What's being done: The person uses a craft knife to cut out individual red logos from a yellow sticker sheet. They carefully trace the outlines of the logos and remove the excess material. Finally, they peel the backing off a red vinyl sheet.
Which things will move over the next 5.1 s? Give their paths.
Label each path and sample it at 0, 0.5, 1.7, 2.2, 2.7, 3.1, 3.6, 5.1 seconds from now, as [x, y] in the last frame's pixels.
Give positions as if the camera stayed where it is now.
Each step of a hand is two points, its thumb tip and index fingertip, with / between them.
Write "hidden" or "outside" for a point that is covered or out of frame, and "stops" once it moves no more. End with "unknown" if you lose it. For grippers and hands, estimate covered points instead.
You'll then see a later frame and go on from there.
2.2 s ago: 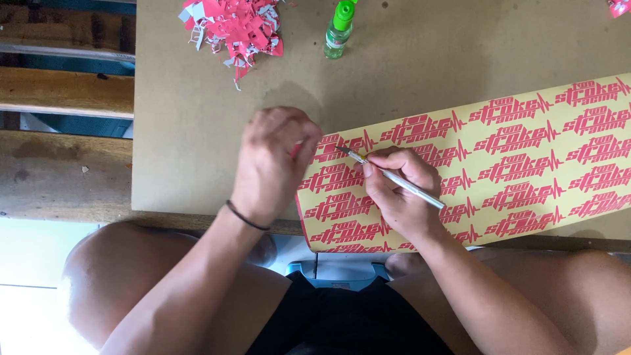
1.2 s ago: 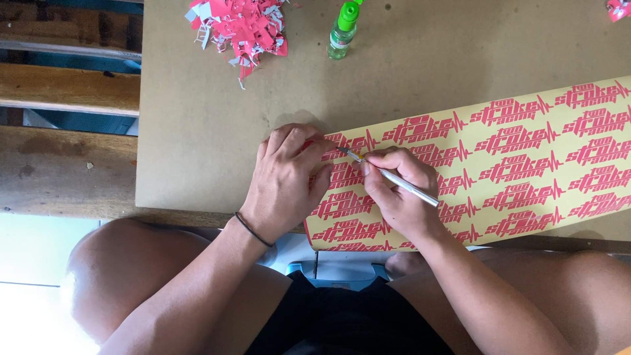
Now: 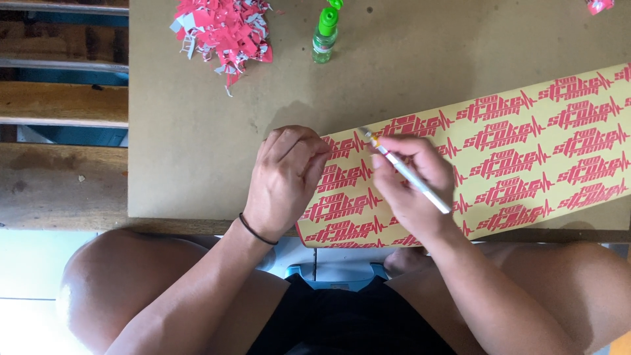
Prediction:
silver craft knife: [404, 171] [392, 181] [361, 189] [357, 192] [359, 190] [364, 191] [358, 191] [355, 186]
left hand: [327, 151]/[326, 150] [346, 154]/[343, 144] [302, 181]/[300, 162] [300, 182]/[301, 159] [297, 181]/[308, 163] [296, 167]/[297, 166] [301, 176]/[301, 158] [295, 186]/[296, 169]
right hand: [381, 162]/[380, 148] [367, 167]/[376, 164] [339, 183]/[344, 176] [333, 179]/[342, 180] [336, 180]/[340, 178] [339, 184]/[343, 182] [334, 182]/[341, 181] [331, 179]/[336, 173]

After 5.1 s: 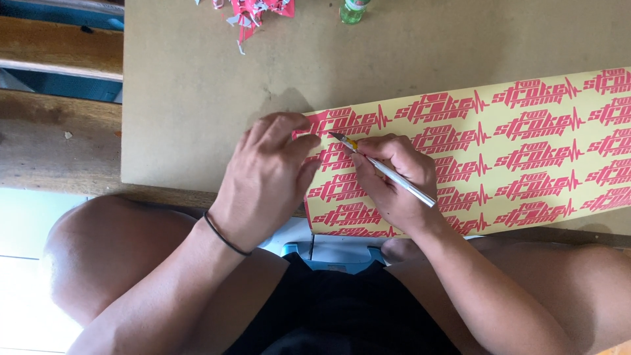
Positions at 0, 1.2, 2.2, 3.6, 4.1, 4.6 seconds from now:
left hand: [315, 163]/[318, 144] [311, 148]/[302, 150] [304, 159]/[322, 131] [314, 159]/[326, 132] [315, 163]/[324, 132] [315, 164]/[323, 132]

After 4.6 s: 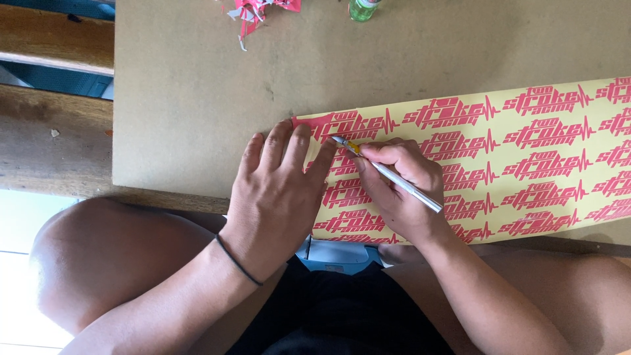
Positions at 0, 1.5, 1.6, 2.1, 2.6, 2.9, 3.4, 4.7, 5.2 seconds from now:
silver craft knife: [386, 173] [388, 173] [390, 175] [387, 176] [388, 175] [388, 176] [388, 177] [423, 165] [342, 161]
left hand: [319, 171]/[329, 138] [324, 139]/[316, 138] [323, 139]/[319, 137] [303, 144]/[322, 136] [316, 135]/[323, 133] [320, 133]/[323, 131] [332, 137]/[330, 131] [318, 119]/[312, 103] [275, 130]/[229, 35]
right hand: [360, 161]/[364, 151] [359, 163]/[368, 154] [360, 164]/[369, 156] [359, 163]/[364, 156] [359, 165]/[368, 154] [360, 161]/[365, 154] [357, 162]/[364, 156] [386, 156]/[387, 140] [288, 151]/[285, 137]

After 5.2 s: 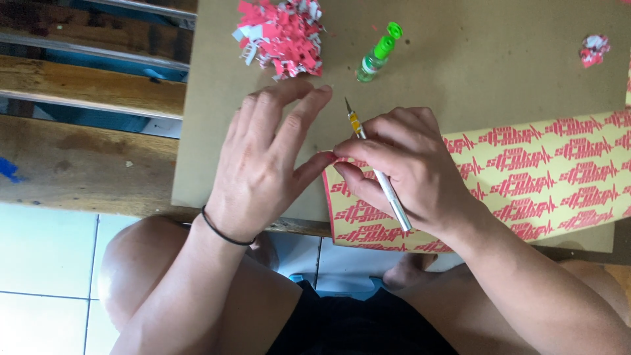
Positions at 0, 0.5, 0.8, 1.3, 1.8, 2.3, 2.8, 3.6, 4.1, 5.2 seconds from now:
silver craft knife: [378, 168] [353, 173] [359, 140] [300, 62] [321, 69] [315, 92] [358, 105] [386, 197] [387, 187] [392, 188]
small red vinyl scrap: [333, 158] [333, 158] [333, 158] [333, 158] [333, 158] [333, 158] [333, 158] [333, 158] [333, 158] [344, 149]
left hand: [337, 146]/[323, 91] [328, 159]/[323, 87] [319, 152]/[299, 67] [247, 88]/[210, 30] [245, 83]/[232, 64] [254, 93]/[242, 78] [277, 97]/[277, 94] [328, 199]/[326, 166] [338, 183]/[340, 152] [340, 147]/[336, 154]
right hand: [338, 164]/[340, 152] [324, 166]/[324, 171] [321, 156]/[322, 155] [296, 67]/[299, 62] [289, 56]/[297, 53] [305, 75]/[306, 75] [324, 87]/[316, 106] [362, 188]/[364, 175] [364, 173]/[369, 170] [367, 174]/[372, 170]

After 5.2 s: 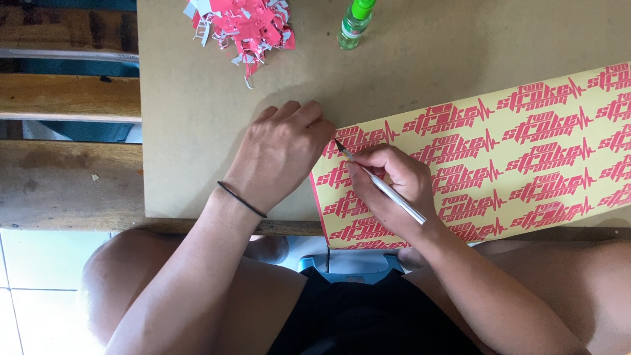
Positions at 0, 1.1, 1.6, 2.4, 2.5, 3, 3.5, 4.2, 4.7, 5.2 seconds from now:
silver craft knife: [380, 182] [373, 187] [370, 187] [364, 189] [363, 190] [375, 191] [373, 195] [508, 181] [481, 195] [464, 214]
yellow sticker sheet with red logos: [498, 165] [498, 165] [498, 165] [498, 165] [498, 165] [498, 165] [498, 165] [550, 173] [544, 133] [544, 145]
small red vinyl scrap: [329, 133] [318, 139] [304, 150] [303, 147] [303, 146] [297, 132] [234, 31] hidden hidden hidden
left hand: [317, 136]/[313, 145] [316, 140]/[307, 144] [285, 156]/[292, 157] [298, 151]/[295, 152] [293, 152]/[294, 151] [282, 134]/[291, 132] [240, 28]/[225, 35] [366, 191]/[353, 137] [374, 177]/[373, 131] [425, 220]/[431, 207]
right hand: [349, 168]/[354, 163] [345, 174]/[348, 167] [342, 179]/[344, 168] [338, 183]/[339, 178] [337, 185]/[336, 178] [346, 185]/[348, 173] [345, 188]/[344, 176] [468, 169]/[448, 150] [442, 185]/[432, 172] [427, 201]/[419, 198]

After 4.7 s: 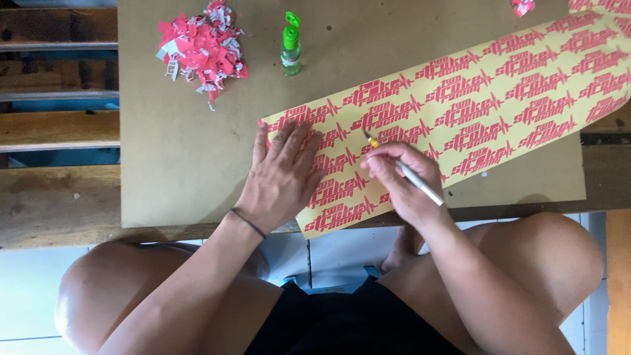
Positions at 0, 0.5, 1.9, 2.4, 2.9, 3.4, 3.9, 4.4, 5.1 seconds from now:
silver craft knife: [403, 169] [389, 183] [412, 177] [410, 177] [362, 222] [358, 209] [344, 211] [354, 197] [344, 193]
thin red vinyl strip: [260, 123] [260, 123] [260, 123] [260, 123] [260, 123] [260, 123] [273, 153] [269, 149] hidden
left hand: [323, 172]/[319, 136] [357, 190]/[360, 179] [250, 99]/[247, 109] [294, 201]/[292, 184] [306, 221]/[297, 188] [295, 202]/[296, 183] [291, 202]/[298, 193] [288, 183]/[288, 185] outside/[157, 14]
right hand: [372, 165]/[364, 157] [357, 176]/[353, 176] [389, 164]/[384, 159] [382, 161]/[379, 159] [335, 217]/[335, 202] [338, 213]/[336, 203] [327, 210]/[325, 206] [338, 193]/[329, 176] [326, 196]/[324, 183]

